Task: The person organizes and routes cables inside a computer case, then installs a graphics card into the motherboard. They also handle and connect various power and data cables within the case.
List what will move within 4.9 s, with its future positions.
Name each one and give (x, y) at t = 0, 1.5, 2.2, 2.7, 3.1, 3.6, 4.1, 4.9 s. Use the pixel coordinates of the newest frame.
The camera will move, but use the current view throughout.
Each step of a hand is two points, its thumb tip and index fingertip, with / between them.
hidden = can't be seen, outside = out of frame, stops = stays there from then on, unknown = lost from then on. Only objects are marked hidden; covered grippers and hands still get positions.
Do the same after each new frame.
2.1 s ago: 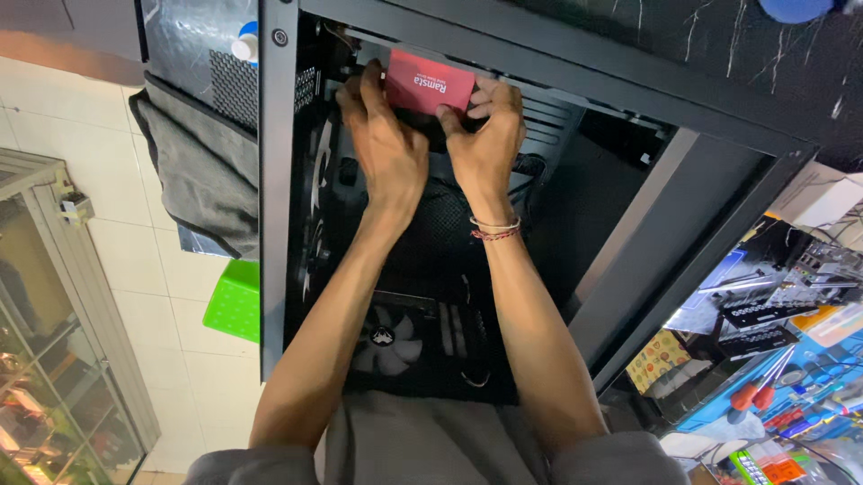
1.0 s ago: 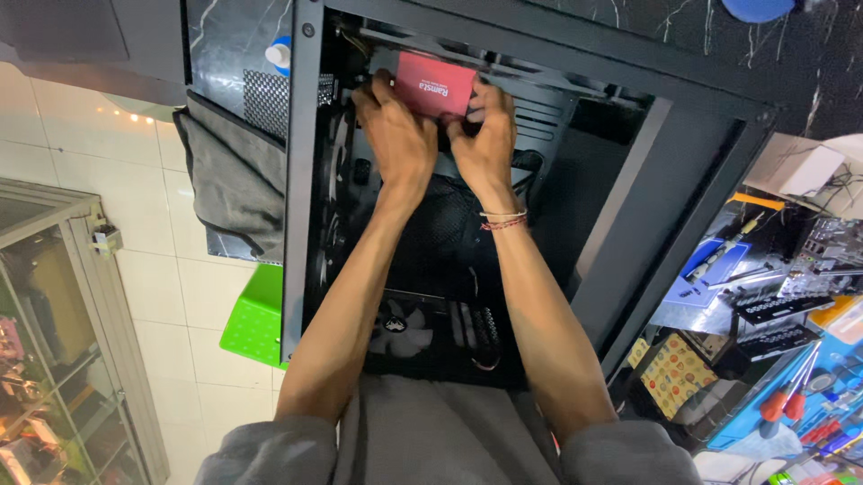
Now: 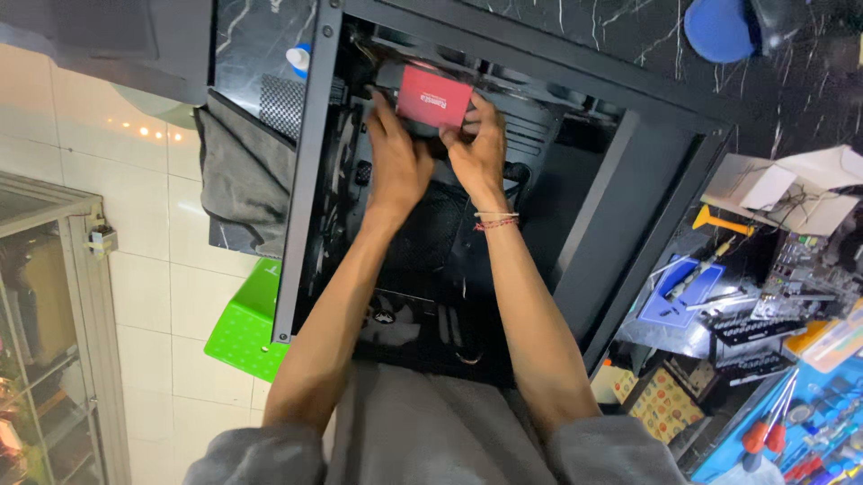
black computer case: (479, 209) (479, 269) (570, 441) (619, 324) (649, 390) (565, 453) (461, 440) (461, 440)
left hand: (414, 147)/(376, 94) (357, 280)/(352, 207) outside outside outside/(633, 471) (395, 350)/(427, 304) (361, 261)/(380, 258) (436, 178)/(450, 147)
right hand: (445, 129)/(470, 93) (411, 261)/(432, 238) outside (756, 340)/(767, 328) outside/(590, 471) outside/(541, 453) (318, 390)/(336, 368) (406, 318)/(423, 342)

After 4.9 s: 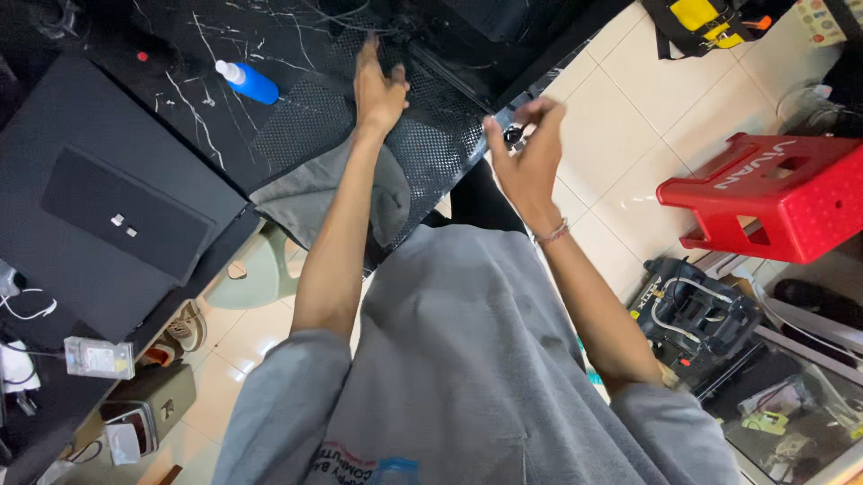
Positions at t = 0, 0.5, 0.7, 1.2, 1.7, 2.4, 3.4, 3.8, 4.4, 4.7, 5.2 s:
black computer case: (492, 34) (536, 17) (521, 5) outside outside outside (520, 50) stops
bundle of black power cables: (398, 47) (411, 63) (415, 56) (427, 69) (443, 77) (448, 133) (423, 181) (401, 200) (438, 212) (435, 210) (435, 220)
left hand: (400, 64)/(379, 35) (424, 64)/(420, 65) (428, 58)/(422, 69) (453, 80)/(448, 73) (456, 97)/(456, 80) (470, 156)/(466, 125) (416, 199)/(437, 208) (366, 139)/(398, 111) (423, 191)/(427, 159) (379, 184)/(391, 170) (418, 249)/(401, 172)
right hand: (487, 120)/(522, 114) (514, 81)/(534, 82) (524, 67)/(547, 58) (533, 56)/(560, 46) (545, 45)/(573, 36) (530, 71)/(556, 66) (445, 134)/(413, 136) (429, 246)/(415, 250) (438, 204)/(438, 223) (464, 201)/(428, 187) (452, 185)/(449, 193)

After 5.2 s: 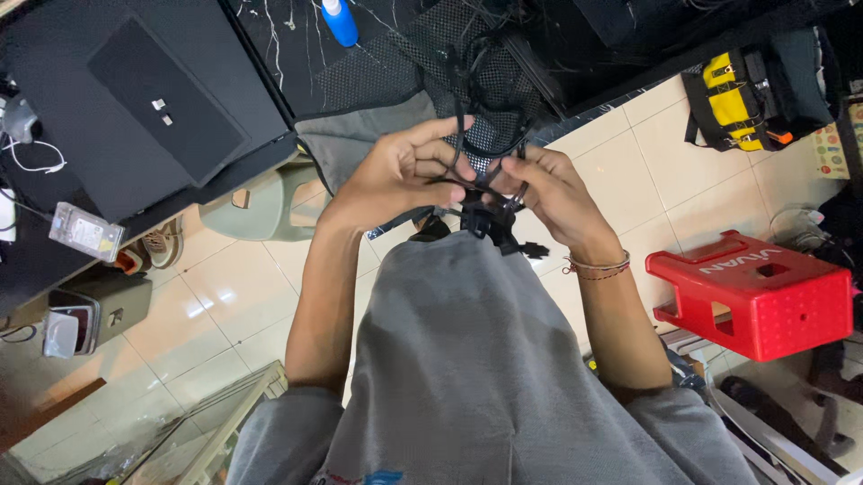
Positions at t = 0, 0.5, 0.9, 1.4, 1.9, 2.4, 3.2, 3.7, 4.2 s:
bundle of black power cables: (483, 182) (490, 174) (474, 132) (454, 126) (445, 110) (432, 131) (460, 124) (480, 115) (539, 135)
left hand: (464, 198)/(471, 126) (449, 169)/(452, 113) (378, 122)/(364, 78) (268, 58)/(281, 38) (300, 38)/(316, 16) (356, 22)/(365, 16) (416, 81)/(373, 25) (413, 121)/(430, 90) (473, 163)/(483, 112)
right hand: (504, 159)/(499, 166) (521, 138)/(513, 151) (571, 132)/(553, 137) (596, 97)/(602, 112) (496, 133)/(531, 127) (415, 225)/(420, 157) (482, 154)/(488, 141) (552, 160)/(540, 84) (614, 164)/(589, 111)

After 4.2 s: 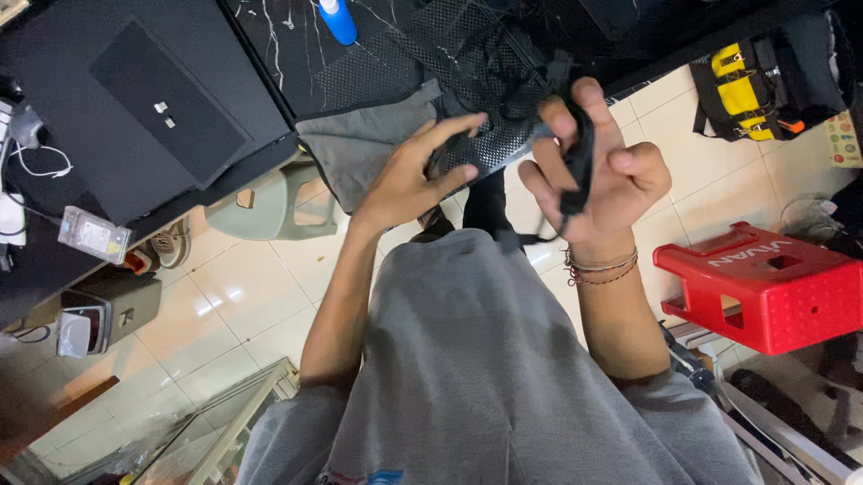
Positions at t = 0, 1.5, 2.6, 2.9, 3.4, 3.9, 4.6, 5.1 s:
bundle of black power cables: (539, 135) (460, 136) (466, 139) (471, 140) (472, 157) (469, 146) (475, 124) (482, 134)
left hand: (474, 163)/(483, 112) (352, 96)/(381, 130) (403, 95)/(431, 112) (405, 100)/(422, 120) (396, 141)/(401, 191) (394, 129)/(390, 166) (410, 115)/(416, 154) (414, 137)/(429, 146)
right hand: (617, 163)/(590, 110) (546, 205)/(540, 137) (595, 148)/(571, 149) (596, 156)/(570, 158) (592, 160)/(563, 174) (581, 163)/(552, 175) (562, 148)/(550, 151) (529, 158)/(529, 147)

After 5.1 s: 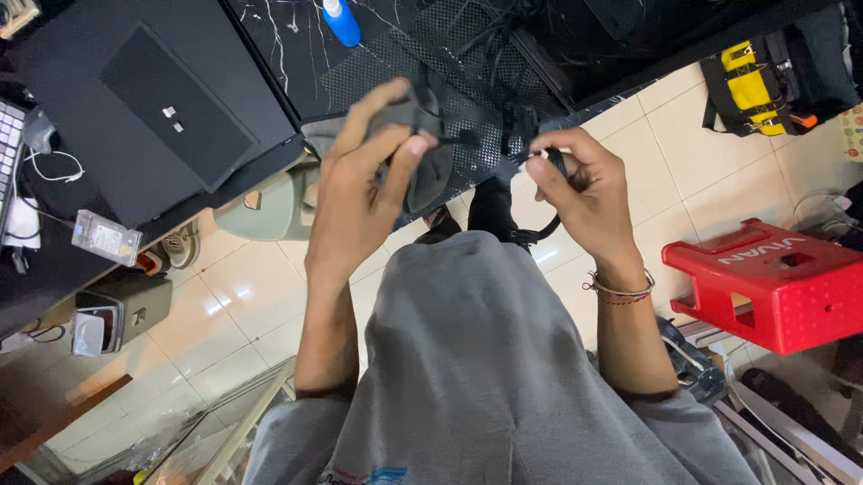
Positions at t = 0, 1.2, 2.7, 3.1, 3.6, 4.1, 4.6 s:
bundle of black power cables: (485, 137) (504, 211) (487, 127) (435, 135) (420, 52) (460, 28) outside
left hand: (417, 142)/(432, 150) (544, 295)/(528, 307) (456, 120)/(453, 123) (393, 123)/(385, 144) (347, 8)/(379, 15) (447, 32)/outside outside
right hand: (533, 161)/(533, 150) (469, 145)/(483, 146) (532, 146)/(529, 120) (484, 153)/(473, 134) (456, 79)/(459, 37) (471, 37)/(481, 13) (532, 2)/outside

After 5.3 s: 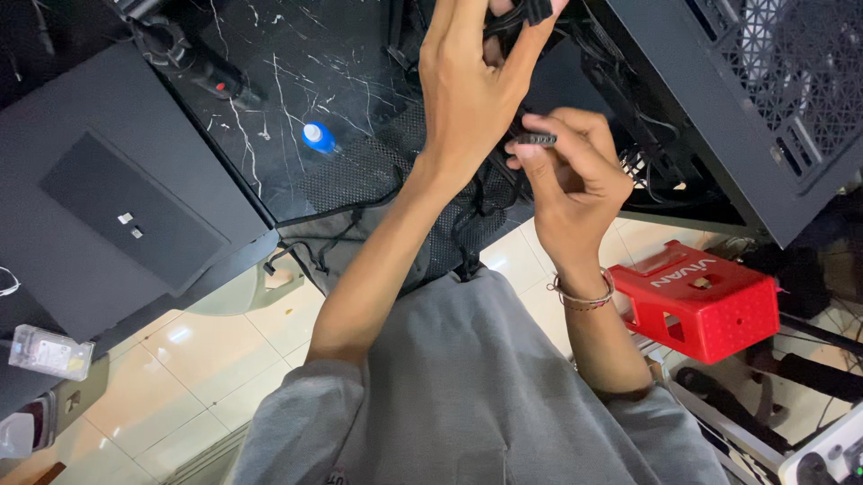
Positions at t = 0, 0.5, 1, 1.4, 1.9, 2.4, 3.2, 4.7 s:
bundle of black power cables: (519, 108) (444, 83) (446, 72) (460, 50) (498, 14) (546, 61) (527, 70) (534, 28)
left hand: (545, 5)/(518, 15) (403, 24)/(377, 6) (373, 67)/(366, 55) (377, 60)/outside (495, 20)/(502, 19) (546, 59)/(554, 40) (544, 38)/(564, 11) (519, 46)/(536, 2)
right hand: (523, 141)/(529, 120) (474, 62)/(486, 50) outside/(510, 31) (500, 12)/(498, 34) (504, 71)/(531, 32) (556, 134)/(571, 105) (545, 142)/(572, 90) (604, 132)/(611, 94)

